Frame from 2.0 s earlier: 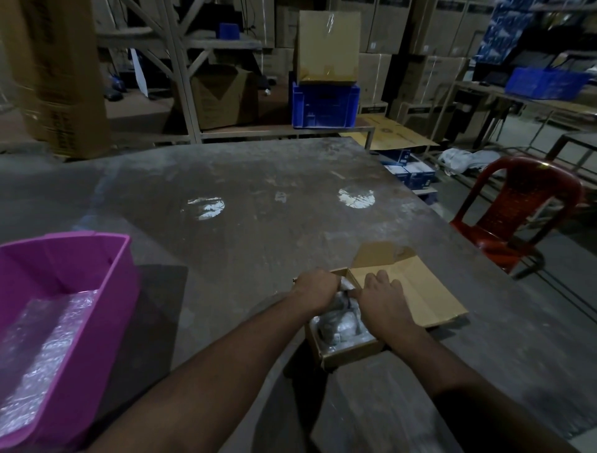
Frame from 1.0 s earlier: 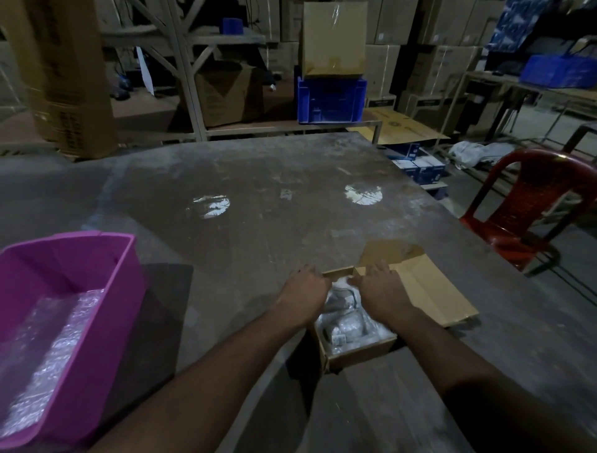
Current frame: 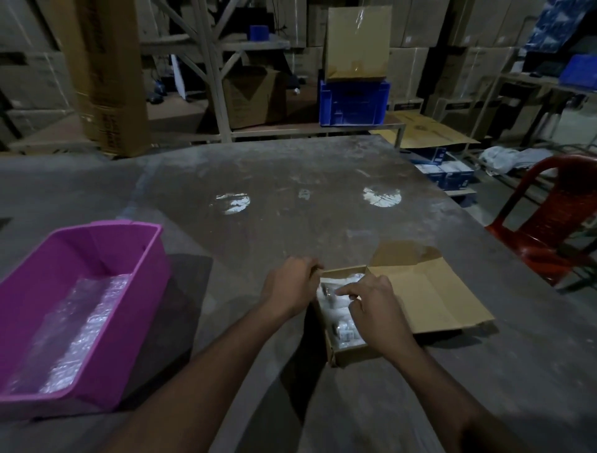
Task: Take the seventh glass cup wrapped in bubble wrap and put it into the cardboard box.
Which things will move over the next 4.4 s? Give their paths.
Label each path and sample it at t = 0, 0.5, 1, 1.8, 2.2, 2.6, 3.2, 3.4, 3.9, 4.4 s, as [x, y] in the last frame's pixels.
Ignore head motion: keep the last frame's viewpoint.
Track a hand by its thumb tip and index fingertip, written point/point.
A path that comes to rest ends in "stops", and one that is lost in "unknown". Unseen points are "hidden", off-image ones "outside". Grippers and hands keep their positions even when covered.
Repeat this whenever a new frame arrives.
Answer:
small bubble wrap sheet: [76, 332] [76, 332] [76, 332] [94, 320] [55, 329] [113, 278] [229, 315] [246, 326] [269, 321] [291, 317]
left hand: [317, 267]/[322, 265] [157, 292]/[165, 285] [60, 358]/[54, 332] [34, 383]/[50, 362] [15, 297]/[8, 314] [33, 244]/[43, 253] [186, 263]/[189, 286] [192, 267]/[203, 290] [211, 277]/[220, 292] [227, 285]/[220, 288]
right hand: [358, 301]/[334, 290] [223, 316]/[193, 316] [77, 342]/[77, 348] [107, 361]/[110, 354] [89, 285]/[82, 287] [174, 263]/[155, 263] [264, 317]/[280, 301] [297, 314]/[297, 310] [302, 294]/[318, 292] [341, 288]/[358, 294]

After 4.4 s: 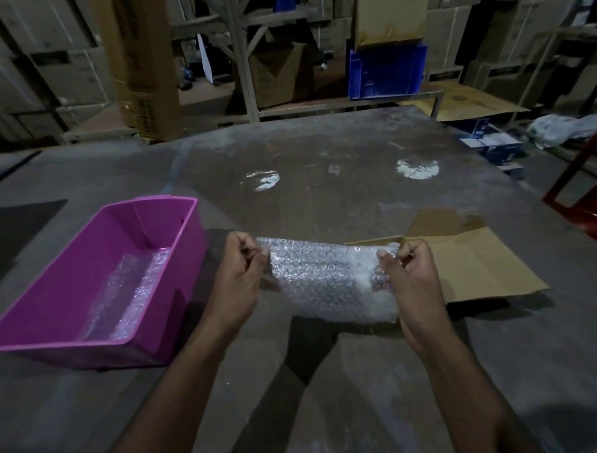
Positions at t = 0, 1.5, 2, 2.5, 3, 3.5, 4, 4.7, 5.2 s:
small bubble wrap sheet: [328, 280] [365, 279] [369, 284] [367, 268] [373, 284] [374, 272] [386, 250] [392, 252] [376, 254]
left hand: [264, 248]/[258, 250] [329, 276]/[324, 258] [311, 255]/[313, 248] [335, 270]/[330, 263] [309, 264]/[327, 269] [345, 274]/[338, 274] [332, 238]/[348, 242] [371, 266]/[362, 248] [350, 240]/[355, 237]
right hand: [380, 251]/[398, 256] [396, 273]/[398, 262] [408, 259]/[394, 242] [403, 266]/[395, 264] [394, 282]/[391, 263] [407, 266]/[396, 263] [398, 252]/[396, 240] [400, 242]/[397, 245] [374, 260]/[383, 256]

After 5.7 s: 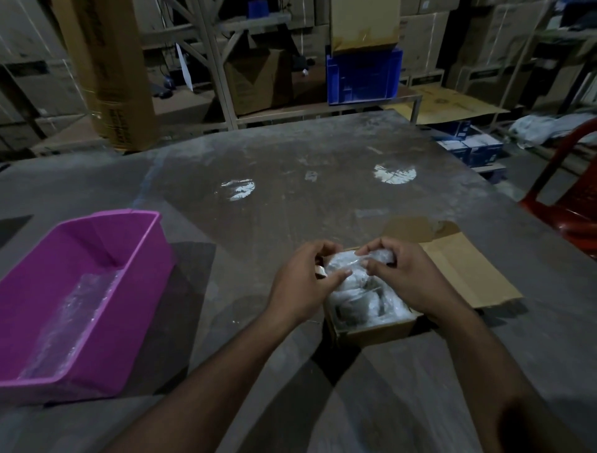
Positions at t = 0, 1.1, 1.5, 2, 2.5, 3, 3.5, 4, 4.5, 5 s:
small bubble wrap sheet: [353, 264] [352, 285] [353, 285] [348, 287] [358, 287] stops
left hand: [349, 270]/[339, 252] [342, 290]/[341, 290] [347, 294]/[341, 289] [341, 294]/[339, 291] [346, 286]/[340, 285] [351, 265]/[361, 260] [353, 267]/[363, 263] [354, 261]/[376, 260] [359, 266]/[363, 264] [364, 266]/[365, 264]
right hand: [363, 260]/[360, 257] [377, 282]/[358, 281] [378, 286]/[360, 283] [376, 287]/[350, 286] [373, 254]/[372, 247] [383, 262]/[381, 261] [374, 268]/[373, 264] [388, 272]/[388, 271] [384, 275]/[386, 273] [394, 275]/[383, 278]

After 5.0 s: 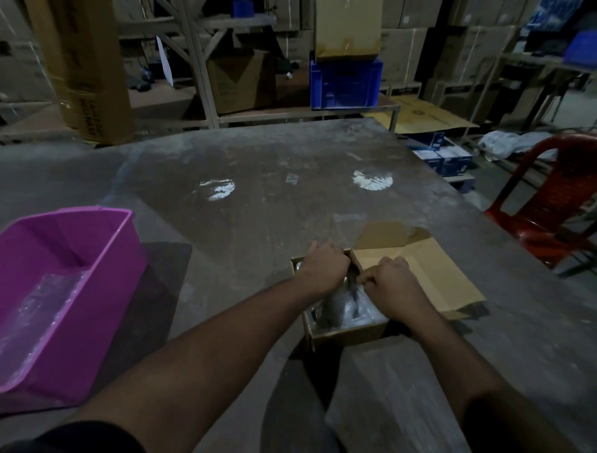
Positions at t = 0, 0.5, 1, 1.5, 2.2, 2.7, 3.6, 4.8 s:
large bubble wrap sheet: [35, 325] [35, 325] [35, 325] [35, 325] [35, 325] [35, 325] [35, 325] outside
left hand: [340, 270]/[342, 267] [361, 282]/[354, 277] [355, 280]/[352, 275] [358, 319]/[358, 291] [334, 311]/[322, 278] [309, 281]/[292, 274] [3, 325]/outside outside
right hand: [368, 278]/[358, 281] [376, 299]/[367, 294] [378, 303]/[366, 300] [382, 312]/[366, 309] [372, 274]/[354, 269] [335, 276]/[326, 268] [17, 341]/[27, 337] [35, 246]/[10, 250]

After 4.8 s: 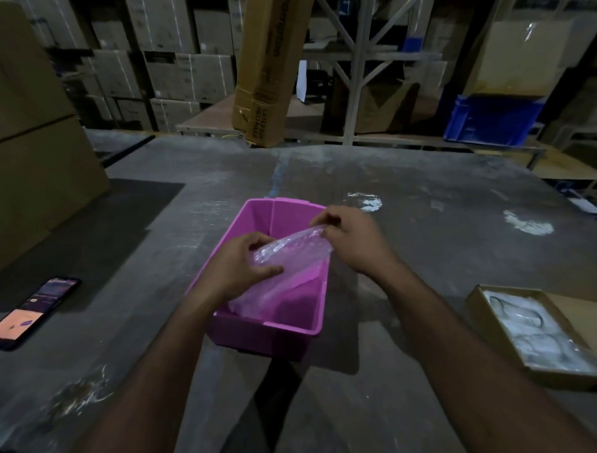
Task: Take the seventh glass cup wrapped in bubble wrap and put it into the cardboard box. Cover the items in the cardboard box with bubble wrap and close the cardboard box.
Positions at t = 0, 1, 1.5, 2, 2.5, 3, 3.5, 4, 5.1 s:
large bubble wrap sheet: [280, 269] [459, 289] [467, 311] [485, 317] [499, 333] [487, 312] [473, 292] [478, 321] [510, 319]
left hand: [283, 269]/[275, 246] [430, 234]/[411, 232] [446, 279]/[426, 250] [477, 284]/[465, 230] [477, 298]/[475, 291] [475, 283]/[465, 276] [458, 253]/[448, 248] [447, 274]/[410, 233] [470, 294]/[461, 234]
right hand: [327, 229]/[311, 228] [544, 268]/[533, 269] [539, 304]/[579, 282] [565, 298]/[560, 291] [565, 314]/[559, 292] [562, 302]/[557, 300] [546, 290]/[534, 267] [556, 294]/[574, 271] [566, 324]/[583, 282]

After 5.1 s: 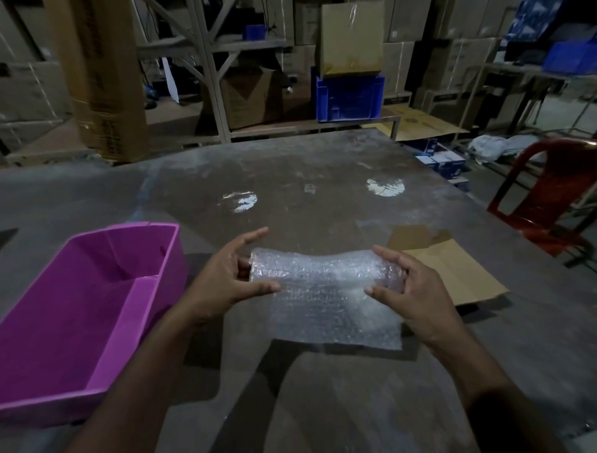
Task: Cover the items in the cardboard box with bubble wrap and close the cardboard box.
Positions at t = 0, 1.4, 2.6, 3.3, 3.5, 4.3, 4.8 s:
large bubble wrap sheet: [328, 297] [383, 302] [376, 286] [369, 275] [375, 276] [375, 278] [373, 284]
left hand: [280, 287]/[270, 228] [360, 257]/[351, 248] [375, 283]/[335, 235] [387, 310]/[378, 312] [387, 321]/[378, 317] [386, 300]/[373, 301] [354, 261]/[323, 235]
right hand: [365, 289]/[372, 246] [417, 319]/[431, 314] [405, 300]/[398, 279] [400, 309]/[393, 312] [418, 316]/[398, 314] [420, 307]/[399, 298] [388, 266]/[382, 241]

